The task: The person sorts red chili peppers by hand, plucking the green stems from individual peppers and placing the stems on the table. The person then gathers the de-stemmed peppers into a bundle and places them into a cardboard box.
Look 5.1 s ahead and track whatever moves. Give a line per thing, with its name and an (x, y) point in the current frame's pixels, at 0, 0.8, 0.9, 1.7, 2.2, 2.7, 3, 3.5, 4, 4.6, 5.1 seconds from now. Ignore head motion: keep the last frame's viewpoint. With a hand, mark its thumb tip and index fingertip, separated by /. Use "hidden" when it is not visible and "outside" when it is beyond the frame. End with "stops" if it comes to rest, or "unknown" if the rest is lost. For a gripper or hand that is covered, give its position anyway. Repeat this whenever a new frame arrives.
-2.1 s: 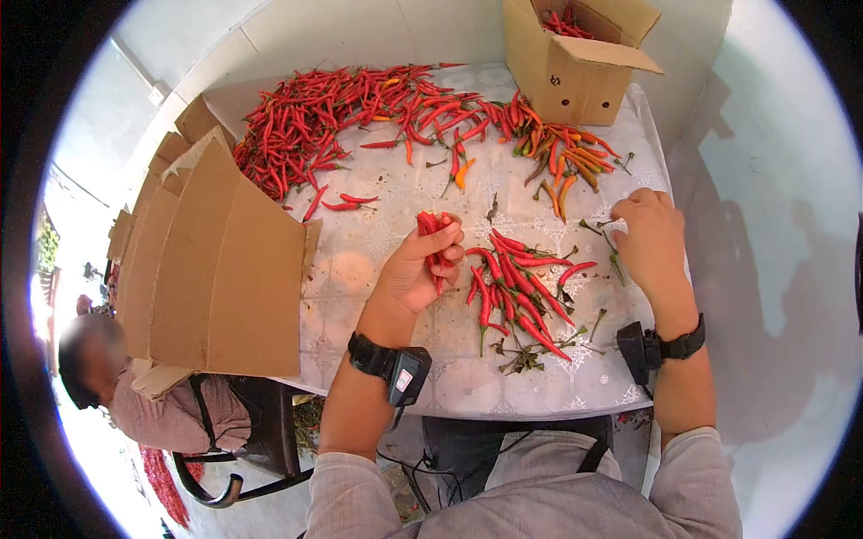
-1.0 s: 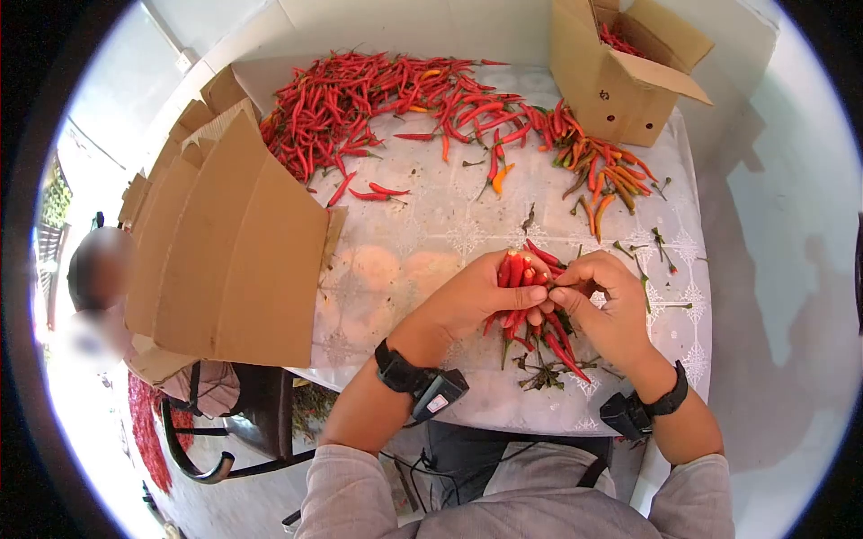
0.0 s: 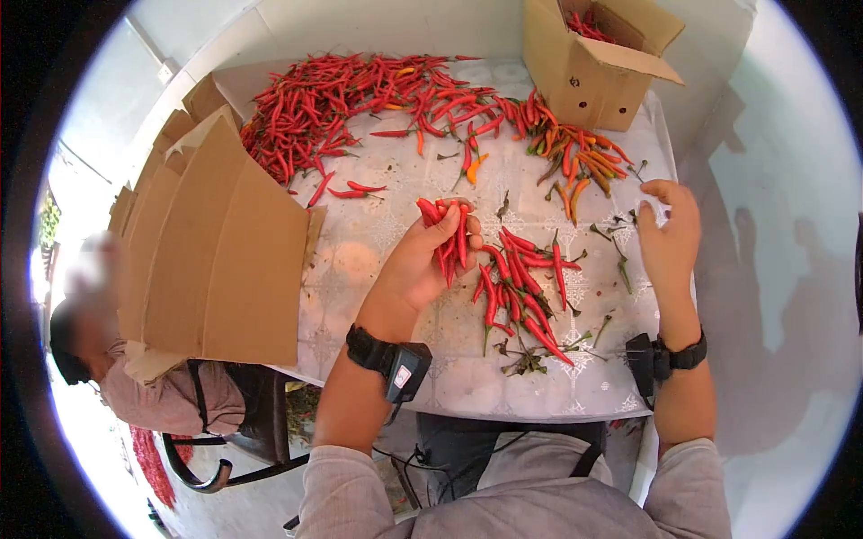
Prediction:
bunch of red chili peppers: (446, 236) (479, 255) (484, 255) (486, 265) (486, 272) (462, 260) (456, 249) (455, 246) (497, 269) (494, 275) (441, 241)
red chili pepper: (558, 272) (521, 228) (508, 266) (480, 305) (482, 308) hidden hidden hidden hidden hidden hidden
left hand: (453, 208)/(467, 207) (506, 251)/(512, 242) (511, 253)/(517, 247) (515, 285)/(517, 270) (511, 300)/(514, 285) (484, 268)/(494, 257) (479, 245)/(481, 231) (474, 224)/(480, 224) (525, 288)/(526, 273) (525, 295)/(528, 279) (460, 215)/(468, 219)
right hand: (646, 205)/(653, 188) (554, 261)/(552, 245) (550, 266)/(547, 250) (536, 278)/(542, 270) (533, 278)/(532, 285) (579, 233)/(578, 234) (636, 209)/(644, 187) (538, 284)/(533, 273) (543, 254)/(545, 251) (542, 258)/(539, 271) (611, 222)/(609, 204)

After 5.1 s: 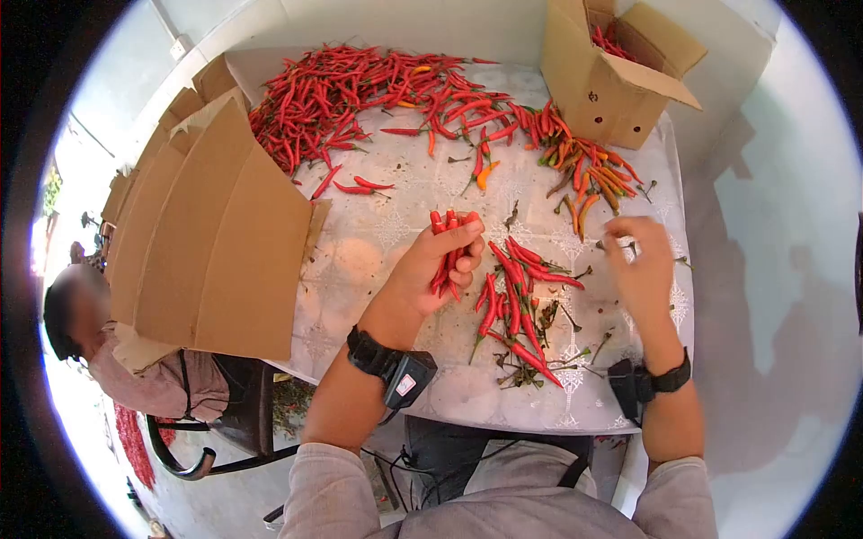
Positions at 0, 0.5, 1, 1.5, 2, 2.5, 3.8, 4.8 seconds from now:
bunch of red chili peppers: (450, 248) (456, 249) (477, 260) (497, 278) (469, 250) (456, 246) (502, 288) (494, 293)
red chili pepper: (514, 307) (517, 311) (505, 286) (518, 286) hidden hidden hidden hidden
red chili pepper: (554, 278) (554, 278) (554, 278) (554, 278) (554, 278) (557, 272) (522, 292) (526, 306)
left hand: (472, 222)/(479, 228) (481, 231)/(480, 236) (510, 260)/(504, 257) (525, 305)/(522, 287) (493, 247)/(498, 237) (476, 227)/(475, 225) (531, 313)/(529, 296) (519, 328)/(521, 308)
right hand: (620, 241)/(620, 224) (526, 294)/(522, 277) (542, 289)/(538, 276) (538, 291)/(545, 285) (637, 222)/(644, 216) (563, 281)/(566, 267) (539, 278)/(543, 288) (547, 282)/(545, 292)

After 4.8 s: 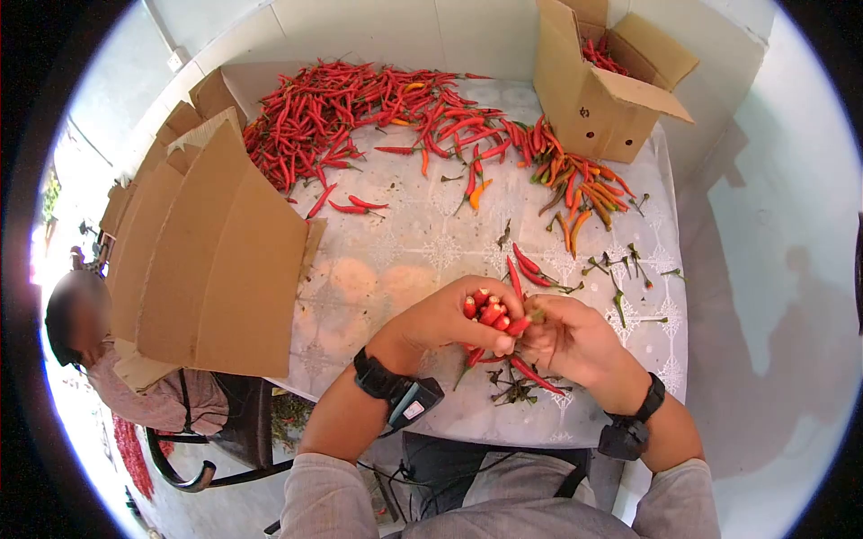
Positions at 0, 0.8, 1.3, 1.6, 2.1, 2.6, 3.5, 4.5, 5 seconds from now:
bunch of red chili peppers: (485, 314) (461, 272) (485, 285) (482, 281) (474, 286) (446, 266) (483, 287) (441, 263) (458, 271)
red chili pepper: (526, 260) (526, 260) (505, 277) (500, 276) (493, 272) hidden hidden hidden hidden
small red chili pepper: hidden hidden hidden hidden (532, 286) (532, 286) (508, 290) hidden hidden
red chili pepper: (537, 341) (537, 341) (537, 341) (537, 341) (537, 341) (537, 341) (537, 341) (537, 341) (534, 317)
left hand: (510, 348)/(512, 329) (487, 267)/(484, 259) (513, 298)/(506, 281) (513, 297)/(507, 283) (503, 295)/(501, 280) (462, 245)/(465, 242) (516, 300)/(507, 289) (454, 239)/(460, 237) (477, 255)/(481, 253)
right hand: (537, 302)/(535, 312) (538, 289)/(544, 271) (531, 298)/(537, 290) (527, 300)/(534, 293) (562, 263)/(552, 277) (567, 278)/(574, 257) (535, 297)/(542, 307) (544, 303)/(550, 287) (535, 296)/(535, 292)

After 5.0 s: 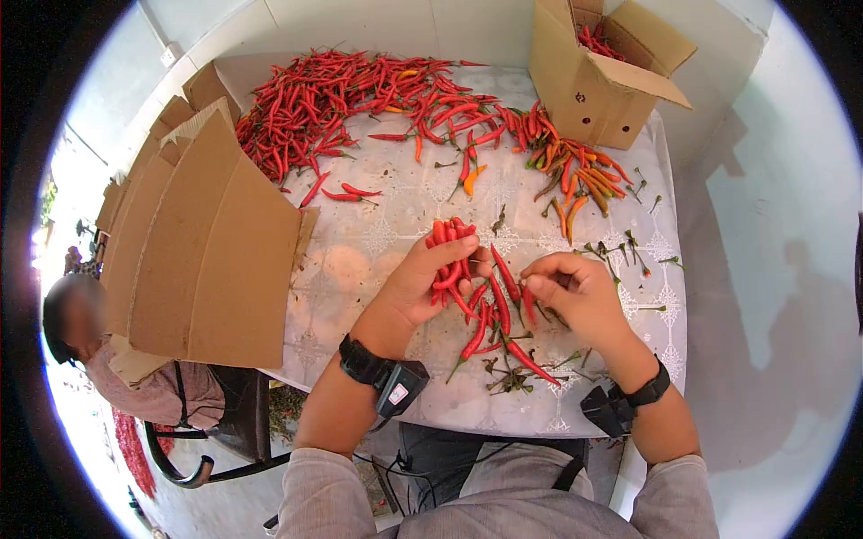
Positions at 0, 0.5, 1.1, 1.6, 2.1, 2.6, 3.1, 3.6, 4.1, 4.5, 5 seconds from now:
bunch of red chili peppers: (450, 256) (482, 283) (468, 276) (445, 250) stops
red chili pepper: (529, 303) (511, 286) (499, 272) hidden hidden hidden hidden hidden hidden hidden hidden
long red chili pepper: (506, 274) (506, 274) (506, 274) (506, 274) (514, 255) (518, 262) (525, 258) (565, 239) (695, 187) (749, 184) (763, 187)
left hand: (470, 240)/(474, 238) (515, 298)/(513, 279) (500, 297)/(499, 277) (467, 248)/(468, 231) (470, 248)/(469, 236) (469, 247)/(470, 234) (471, 249)/(474, 233) (471, 249)/(469, 234) stops
right hand: (530, 281)/(531, 277) (533, 270)/(535, 277) (592, 236)/(582, 240) (549, 278)/(551, 267) (545, 279)/(551, 270) (560, 269)/(566, 260) (566, 280)/(576, 272) (588, 270)/(598, 261) (693, 227)/(682, 218) (727, 230)/(713, 220) (729, 232)/(709, 229)

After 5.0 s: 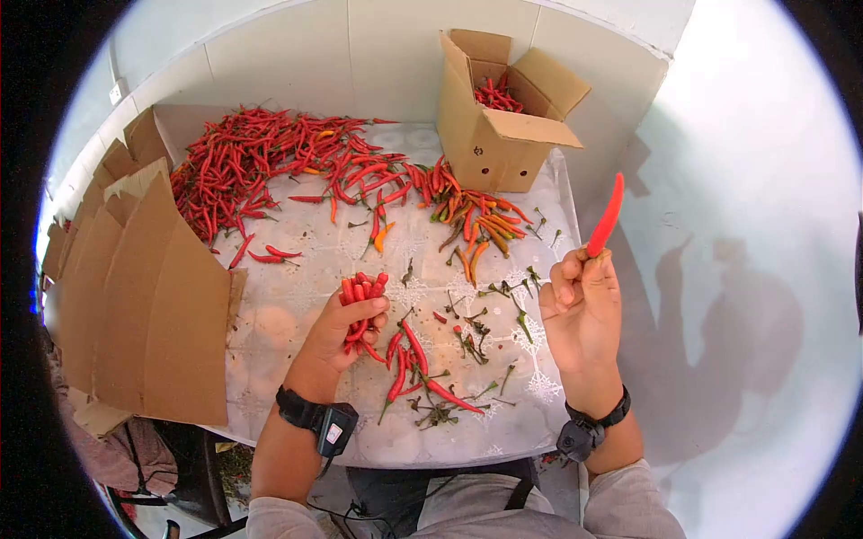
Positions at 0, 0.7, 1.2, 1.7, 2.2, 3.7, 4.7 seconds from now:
bunch of red chili peppers: (360, 306) (357, 304) (356, 302) (361, 304) (385, 328) (389, 341) (383, 318)
long red chili pepper: (608, 216) (693, 82) hidden hidden hidden hidden hidden
red chili pepper: (417, 349) (417, 349) (417, 349) (424, 314) (412, 338) (412, 358) hidden
long red chili pepper: (453, 398) (453, 398) (453, 398) (453, 398) (453, 398) (453, 398) (415, 353)
left hand: (381, 300)/(376, 290) (378, 297)/(374, 287) (374, 294)/(372, 288) (379, 296)/(379, 288) (404, 329)/(413, 317) (399, 369)/(415, 343) (397, 321)/(405, 303)
right hand: (606, 254)/(586, 255) (688, 142)/(682, 140) (443, 290)/(453, 287) (427, 333)/(433, 325) (420, 345)/(426, 324) (428, 319)/(437, 343) (432, 341)/(440, 339)

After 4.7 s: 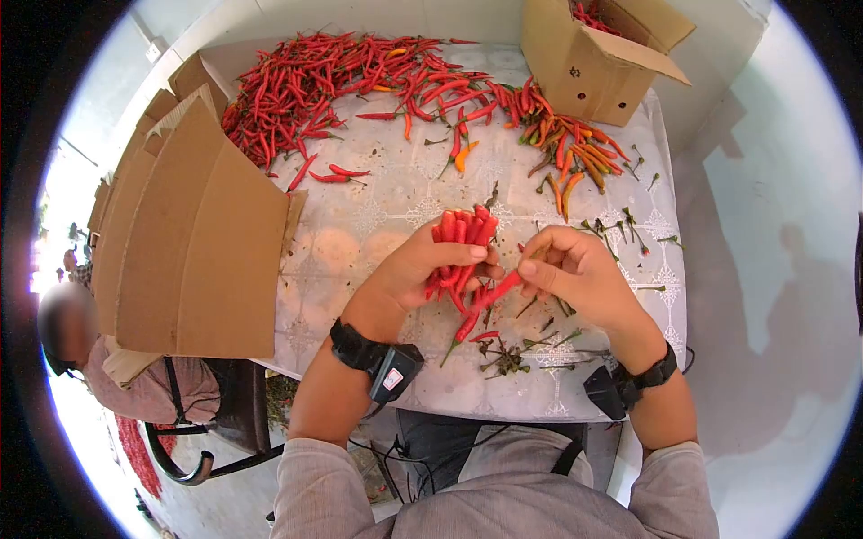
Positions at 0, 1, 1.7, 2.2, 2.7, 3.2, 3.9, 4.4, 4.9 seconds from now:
bunch of red chili peppers: (461, 247) (469, 253) (428, 225) (440, 233) (463, 242) (479, 248) (427, 196) (428, 194) (466, 252)
long red chili pepper: (496, 292) (492, 269) hidden hidden hidden hidden hidden hidden hidden
red chili pepper: (467, 325) (467, 325) (467, 325) (483, 289) (498, 264) (509, 259) hidden hidden hidden
small red chili pepper: (467, 280) (467, 280) (467, 280) (467, 280) (467, 280) (467, 280) (467, 280) (473, 279) (497, 278)
left hand: (479, 251)/(489, 231) (491, 277)/(499, 254) (443, 216)/(450, 208) (462, 227)/(466, 216) (485, 246)/(482, 221) (505, 275)/(496, 247) (417, 202)/(439, 191) (423, 197)/(437, 197) (487, 269)/(474, 243)
right hand: (518, 280)/(526, 279) (522, 259)/(538, 264) (499, 293)/(495, 269) (498, 288)/(501, 278) (527, 234)/(524, 242) (523, 235)/(524, 260) (557, 228)/(557, 197) (506, 274)/(501, 252) (508, 268)/(516, 242)

